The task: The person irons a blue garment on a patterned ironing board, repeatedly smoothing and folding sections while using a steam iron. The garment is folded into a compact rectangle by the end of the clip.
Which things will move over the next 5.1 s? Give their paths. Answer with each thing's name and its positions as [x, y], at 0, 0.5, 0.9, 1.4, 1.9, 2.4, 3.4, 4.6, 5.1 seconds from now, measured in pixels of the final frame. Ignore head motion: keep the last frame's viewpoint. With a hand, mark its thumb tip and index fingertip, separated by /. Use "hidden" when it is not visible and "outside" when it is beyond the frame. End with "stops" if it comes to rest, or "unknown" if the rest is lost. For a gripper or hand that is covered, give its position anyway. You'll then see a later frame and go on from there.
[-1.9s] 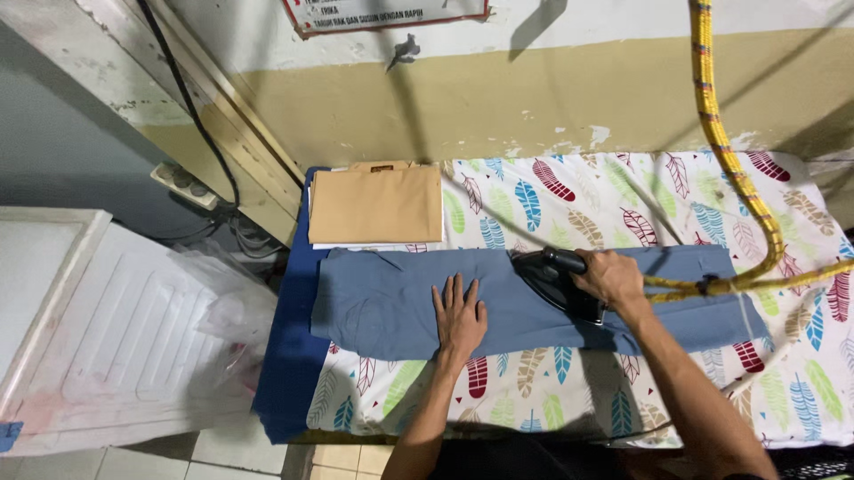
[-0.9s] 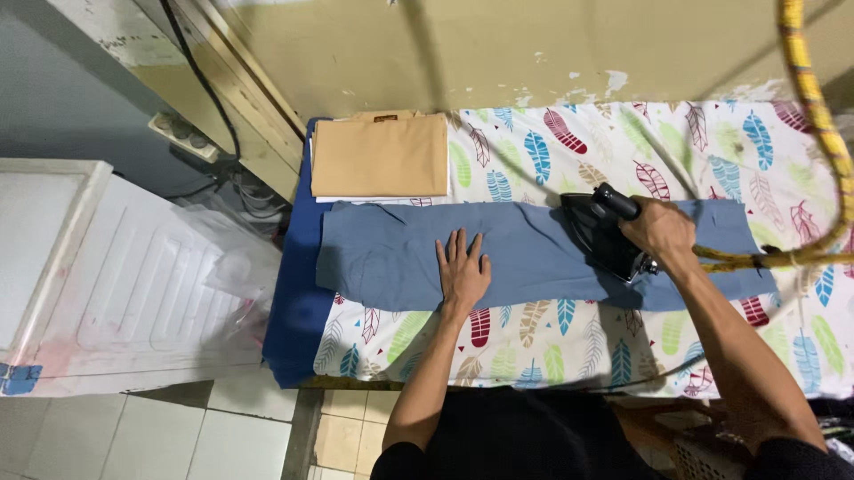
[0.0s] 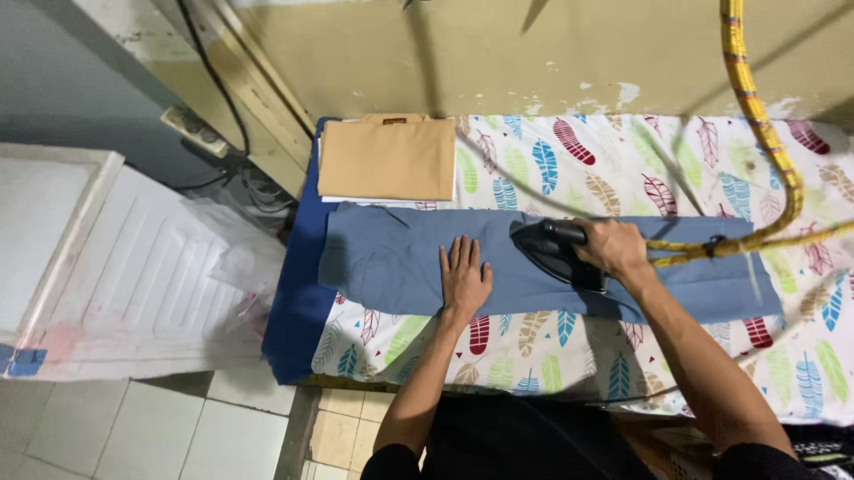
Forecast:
black steam iron: [560, 252] [571, 236] [536, 241] [503, 239] [496, 225] [491, 227] [537, 260] [756, 291] [770, 285]
left hand: [487, 266]/[474, 241] [472, 274]/[455, 255] [448, 287]/[432, 265] [451, 288]/[421, 263] [447, 288]/[418, 261] [448, 288]/[419, 262] [463, 270]/[441, 246] [516, 267]/[503, 240] [515, 267]/[503, 240]
right hand: [576, 243]/[576, 224] [591, 224]/[591, 205] [566, 234]/[559, 213] [520, 224]/[514, 209] [508, 215]/[505, 198] [507, 220]/[501, 199] [555, 257]/[552, 244] [770, 290]/[779, 281] [782, 280]/[796, 275]

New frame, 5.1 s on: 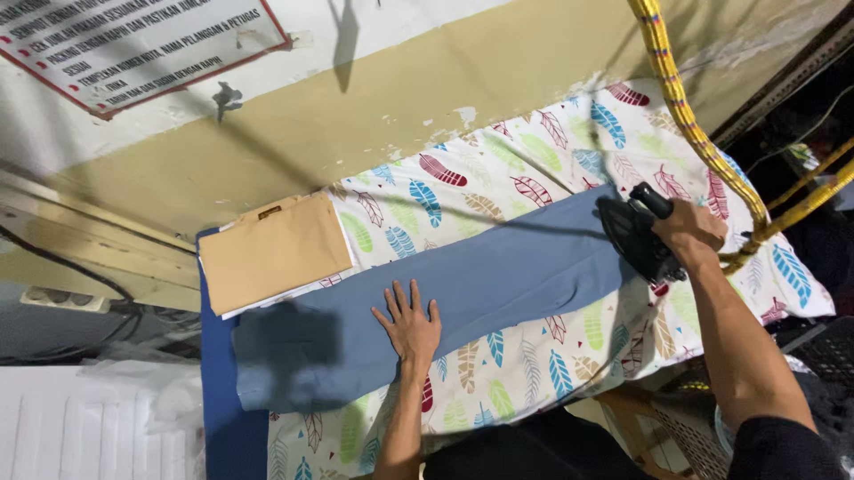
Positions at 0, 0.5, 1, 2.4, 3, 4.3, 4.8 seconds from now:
black steam iron: [642, 233] [656, 211] [652, 199] [672, 185] stops
blue garment: [451, 291] [451, 291] [451, 291] [462, 288] [453, 289] [355, 312] [361, 302]
left hand: [431, 302]/[411, 282] [452, 285]/[418, 274] [453, 287]/[421, 273] [659, 244]/[665, 240] [634, 243]/[632, 218] [282, 348]/[281, 336] [224, 375]/[221, 366]
right hand: [653, 221]/[663, 211] [682, 195]/[692, 185] [692, 178]/[695, 168] [616, 184]/[614, 169] [599, 170]/[597, 166] [272, 266]/[279, 257] [212, 306]/[220, 295]

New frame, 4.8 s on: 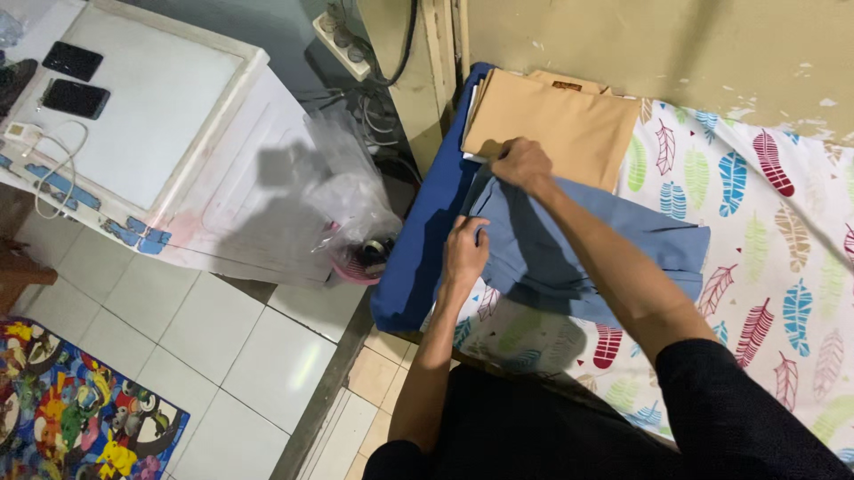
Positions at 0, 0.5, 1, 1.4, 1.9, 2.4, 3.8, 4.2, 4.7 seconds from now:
blue garment: [587, 251] [579, 257] [570, 254] [584, 257] [569, 252] [563, 246] [725, 307] [734, 294] [738, 292]
left hand: [483, 230]/[484, 220] [510, 237]/[509, 221] [629, 308]/[639, 292] [698, 265]/[706, 244] [703, 252]/[695, 235] [708, 249]/[696, 231] outside outside outside
right hand: [495, 161]/[501, 156] [589, 200]/[589, 196] [692, 280]/[713, 271] [699, 307]/[723, 295] [703, 313]/[707, 313] [668, 320]/[679, 320] [841, 358]/[831, 366] outside outside

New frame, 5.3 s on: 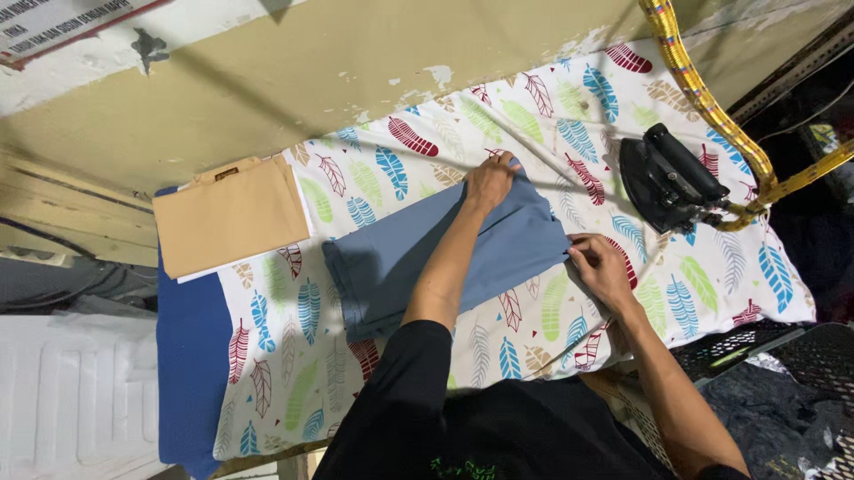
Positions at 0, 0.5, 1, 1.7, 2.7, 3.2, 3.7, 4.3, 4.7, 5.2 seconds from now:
blue garment: [434, 248] [435, 249] [440, 241] [434, 240] [445, 244] [443, 244] [442, 238] [449, 239] [459, 234] [462, 237]
left hand: [519, 162]/[511, 154] [529, 180]/[529, 172] [521, 145]/[509, 145] [528, 163]/[519, 142] [394, 313]/[405, 298] [395, 319]/[395, 302] [352, 266]/[327, 273] [370, 258]/[331, 251] [376, 249]/[334, 231] [442, 238]/[415, 207]
right hand: [573, 252]/[576, 250] [565, 223]/[569, 226] [588, 235]/[577, 241] [567, 232]/[573, 224] [553, 270]/[555, 258] [499, 277]/[495, 260] [521, 195]/[546, 181] [524, 205]/[538, 197] [546, 213]/[566, 200] [507, 257]/[514, 222]

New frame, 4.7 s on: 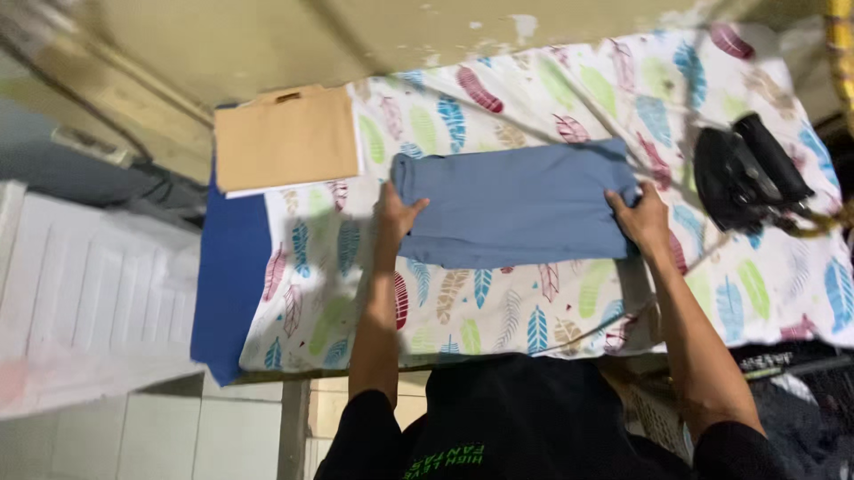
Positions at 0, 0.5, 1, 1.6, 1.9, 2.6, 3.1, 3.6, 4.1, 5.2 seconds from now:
black steam iron: [747, 176] [747, 176] [747, 176] [725, 180] [698, 191] [586, 204] [584, 206] [577, 215] stops
left hand: [427, 206]/[389, 180] [496, 206]/[475, 170] [496, 215]/[483, 179] [499, 222]/[487, 183] [499, 220]/[485, 182] [498, 223]/[480, 180] [495, 223]/[477, 180] stops
right hand: [610, 200]/[633, 191] [562, 235]/[577, 202] [603, 237]/[607, 217] [738, 172]/[764, 170] [709, 183]/[723, 172] [594, 192]/[607, 174] [591, 192]/[604, 170] [593, 199]/[608, 183] [593, 197]/[609, 190] [601, 204]/[608, 196]

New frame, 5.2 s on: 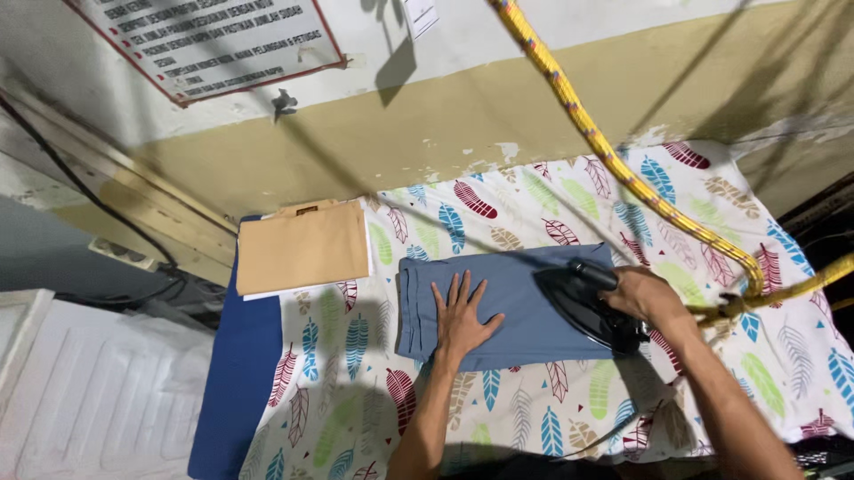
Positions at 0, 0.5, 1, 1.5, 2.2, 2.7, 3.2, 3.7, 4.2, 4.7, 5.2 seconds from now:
black steam iron: [588, 304] [608, 301] [631, 294] [629, 287] [623, 284] [615, 281] [604, 281] [588, 285] [579, 280] [576, 276] [566, 272]
right hand: [606, 291]/[611, 283] [628, 300]/[627, 283] [649, 281]/[661, 275] [649, 281]/[664, 265] [642, 274]/[649, 261] [633, 274]/[644, 262] [619, 271]/[635, 268] [603, 272]/[616, 268] [592, 270]/[605, 264] [587, 259]/[603, 257] [581, 256]/[593, 254]

